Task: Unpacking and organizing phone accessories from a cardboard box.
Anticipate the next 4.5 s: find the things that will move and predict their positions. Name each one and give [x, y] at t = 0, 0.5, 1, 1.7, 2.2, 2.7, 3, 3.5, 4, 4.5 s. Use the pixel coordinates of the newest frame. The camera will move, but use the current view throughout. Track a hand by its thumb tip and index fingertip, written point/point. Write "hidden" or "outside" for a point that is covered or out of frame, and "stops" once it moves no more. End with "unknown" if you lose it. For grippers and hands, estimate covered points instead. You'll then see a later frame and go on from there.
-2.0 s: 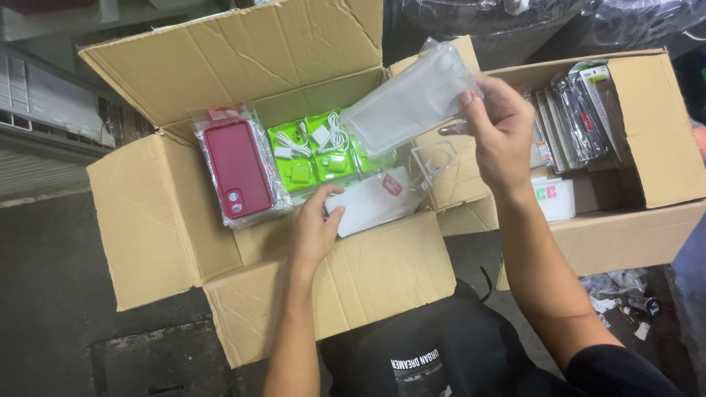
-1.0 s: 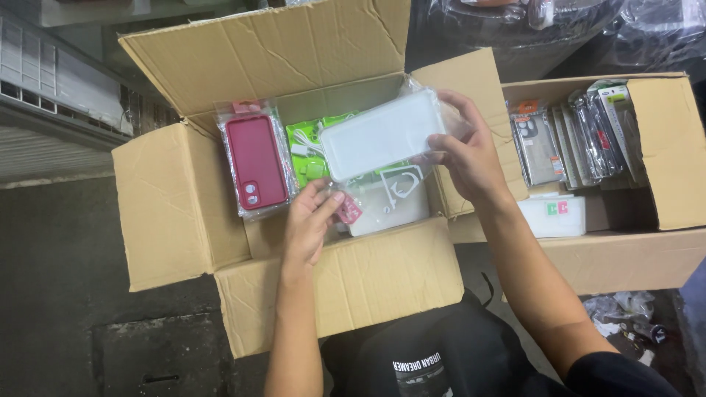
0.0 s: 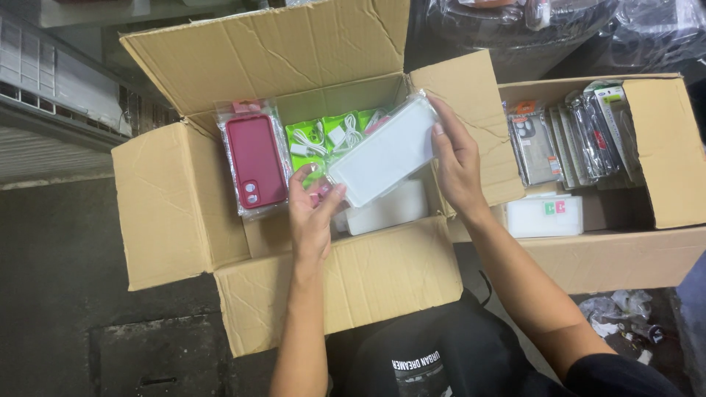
clear phone case with white insert in plastic bag: [385, 152] [349, 169] [326, 161] [315, 149] [311, 153] stops
empty clear plastic sleeve with pink label: [329, 190] [287, 187] [279, 136] hidden hidden hidden hidden hidden hidden hidden
left hand: [342, 188]/[315, 164] [299, 180]/[271, 154] [293, 137]/[274, 91] [260, 158]/[248, 138] [261, 168]/[249, 149] [265, 166]/[254, 149] [266, 167]/[256, 151] [266, 167]/[258, 151] [312, 163]/[304, 145] [472, 176]/[471, 149]
right hand: [436, 129]/[430, 99] [395, 159]/[413, 98] [350, 155]/[342, 135] [330, 155]/[337, 147] [328, 159]/[331, 134] [337, 200]/[296, 148] [334, 197]/[295, 147] [332, 203]/[299, 149] [363, 169]/[348, 137] [482, 133]/[480, 118]

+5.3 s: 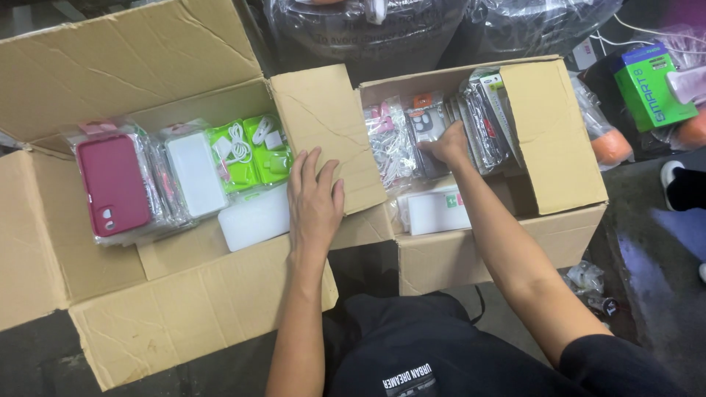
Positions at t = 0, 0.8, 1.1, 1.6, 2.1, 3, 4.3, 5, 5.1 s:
packaged dark phone case with printed lettering: hidden hidden [402, 98] [321, 111] [200, 123] [178, 152] [242, 156] [172, 146] [172, 146]
smoky translucent phone case with black rim: [431, 136] [434, 134] [426, 126] [389, 130] [331, 141] [255, 151] [279, 141] [258, 141] [258, 145]
clear printed plastic sleeve with orange tab: [430, 129] [432, 127] [423, 116] [384, 115] [329, 124] [253, 139] [278, 128] [264, 127] [263, 131]
left hand: [339, 183]/[333, 163] [340, 183]/[335, 163] [338, 182]/[333, 163] [341, 188]/[318, 160] [298, 198]/[281, 156] [229, 178]/[218, 154] [249, 163]/[238, 154] [247, 199]/[235, 171] [247, 199]/[244, 184]
right hand: [418, 146]/[452, 129] [429, 144]/[455, 129] [419, 135]/[447, 115] [385, 146]/[399, 105] [332, 168]/[346, 107] [262, 156]/[264, 148] [285, 144]/[283, 134] [273, 153]/[269, 141] [271, 158]/[268, 145]

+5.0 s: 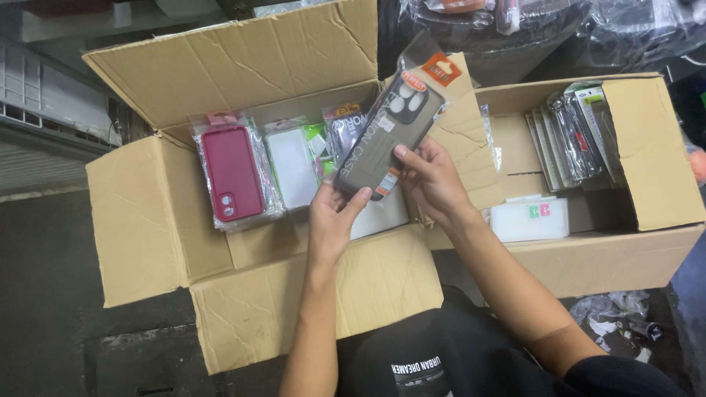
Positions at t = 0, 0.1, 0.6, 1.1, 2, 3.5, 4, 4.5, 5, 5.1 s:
smoky translucent phone case with black rim: [388, 137] [384, 140] [388, 163] [420, 146] [424, 151] [394, 162] [395, 170] [391, 185] [395, 182] [397, 183]
clear printed plastic sleeve with orange tab: [397, 124] [393, 127] [394, 159] [431, 145] [436, 148] [401, 161] [396, 169] [387, 185] [397, 182] [399, 184]
white foam insert: hidden hidden [388, 163] [420, 146] [424, 151] [394, 162] [392, 171] [384, 186] stops
left hand: [366, 192]/[352, 164] [363, 192]/[357, 177] [343, 198]/[355, 181] [379, 198]/[362, 183] [352, 191]/[349, 188] [322, 173]/[327, 168] [331, 183]/[338, 178] [320, 191]/[324, 189] [337, 207]/[332, 195] [353, 210]/[344, 194]
right hand: [401, 149]/[394, 137] [396, 154]/[390, 141] [404, 161]/[386, 158] [413, 165]/[405, 156] [414, 173]/[407, 167] [408, 176]/[402, 209] [384, 216]/[392, 143] [377, 222]/[368, 152] [375, 215]/[367, 153] [376, 214]/[368, 151]

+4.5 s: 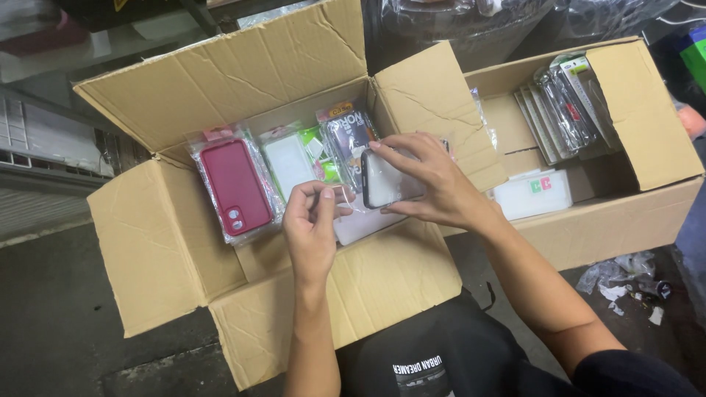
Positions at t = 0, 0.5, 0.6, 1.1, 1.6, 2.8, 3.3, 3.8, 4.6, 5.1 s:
smoky translucent phone case with black rim: [399, 174] [401, 173] [403, 175] [430, 152] [440, 154] [396, 167] [389, 171] [383, 172] [363, 197] [377, 208]
clear printed plastic sleeve with orange tab: [395, 175] [406, 171] [407, 172] [424, 153] [428, 155] [384, 163] [384, 165] [396, 157] [473, 85] [425, 125]
white foam insert: [393, 176] [392, 176] [394, 177] [416, 157] [424, 164] [396, 167] [389, 171] [383, 172] [363, 197] [377, 208]
left hand: [328, 189]/[331, 187] [349, 203]/[343, 191] [365, 203]/[355, 189] [381, 195]/[377, 190] [364, 180]/[364, 161] [333, 204]/[328, 195] [332, 206]/[328, 197] [325, 206]/[324, 197] [310, 213]/[304, 202] [326, 220]/[319, 221]
right hand: [390, 214]/[374, 144] [386, 207]/[372, 144] [387, 205]/[373, 142] [406, 193]/[383, 134] [418, 200]/[380, 154] [427, 156]/[448, 85] [438, 138]/[432, 137] [448, 127]/[439, 125] [530, 83]/[522, 73] [489, 114]/[478, 104]

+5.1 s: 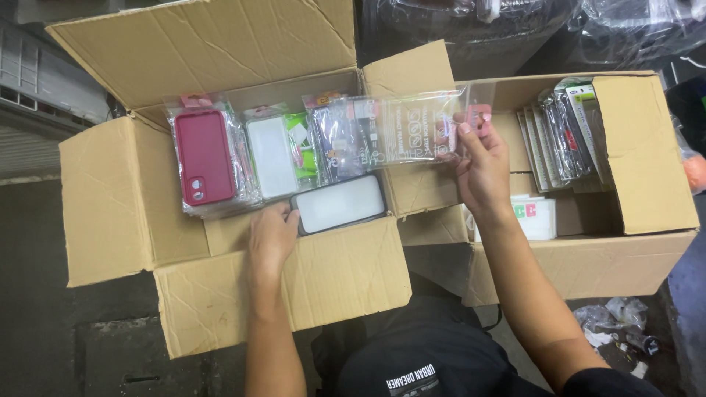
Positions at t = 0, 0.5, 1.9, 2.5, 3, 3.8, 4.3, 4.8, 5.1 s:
smoky translucent phone case with black rim: [340, 204] [347, 205] [347, 205] [347, 205] [347, 205] [338, 202] [336, 203] [321, 172] [358, 170]
clear printed plastic sleeve with orange tab: [402, 129] [384, 151] [375, 211] [375, 224] [377, 215] [398, 196] [403, 195] [380, 180] [388, 177]
white foam insert: [340, 204] [347, 205] [347, 205] [347, 205] [347, 205] [338, 202] [336, 203] [321, 172] [358, 170]
left hand: [296, 210]/[290, 210] [333, 190]/[326, 166] [340, 195]/[321, 152] [327, 168]/[330, 158] [353, 170]/[338, 147] [325, 212]/[315, 182] [321, 208]/[312, 194] [295, 194]/[288, 171] [330, 187]/[323, 168]
right hand: [465, 127]/[458, 116] [439, 153]/[432, 142] [369, 163]/[362, 145] [365, 160]/[366, 155] [367, 161]/[366, 144] [403, 144]/[399, 130] [412, 147]/[410, 130] [411, 136]/[416, 123] [403, 141]/[402, 123]

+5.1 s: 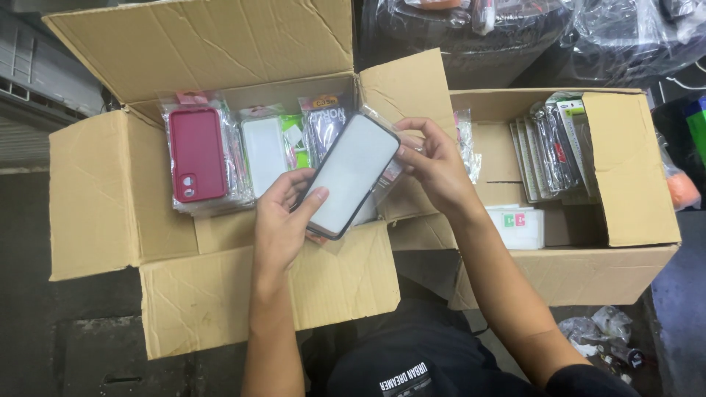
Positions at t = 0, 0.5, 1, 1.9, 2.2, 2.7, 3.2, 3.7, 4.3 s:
smoky translucent phone case with black rim: [351, 175] [347, 178] [361, 161] [360, 163] [366, 160] [378, 158] [388, 155] [418, 143] [395, 150]
clear printed plastic sleeve with orange tab: [382, 183] [381, 187] [391, 182] [388, 192] [388, 192] [394, 194] [388, 186] [409, 172] [377, 166]
white foam insert: [351, 175] [346, 177] [359, 161] [361, 165] [372, 163] [353, 165] [297, 181] [325, 201] [340, 207]
left hand: [323, 191]/[317, 172] [323, 188]/[316, 167] [311, 181]/[292, 166] [332, 186]/[310, 183] [346, 187]/[331, 184] [312, 186]/[293, 173] [263, 190]/[241, 175] [291, 205]/[275, 184] [303, 187]/[298, 179]
right hand: [398, 148]/[397, 130] [401, 152]/[396, 138] [408, 156]/[410, 135] [403, 178]/[411, 160] [404, 178]/[408, 150] [428, 167]/[416, 150] [450, 157]/[432, 147] [480, 148]/[460, 142] [459, 151]/[443, 142]

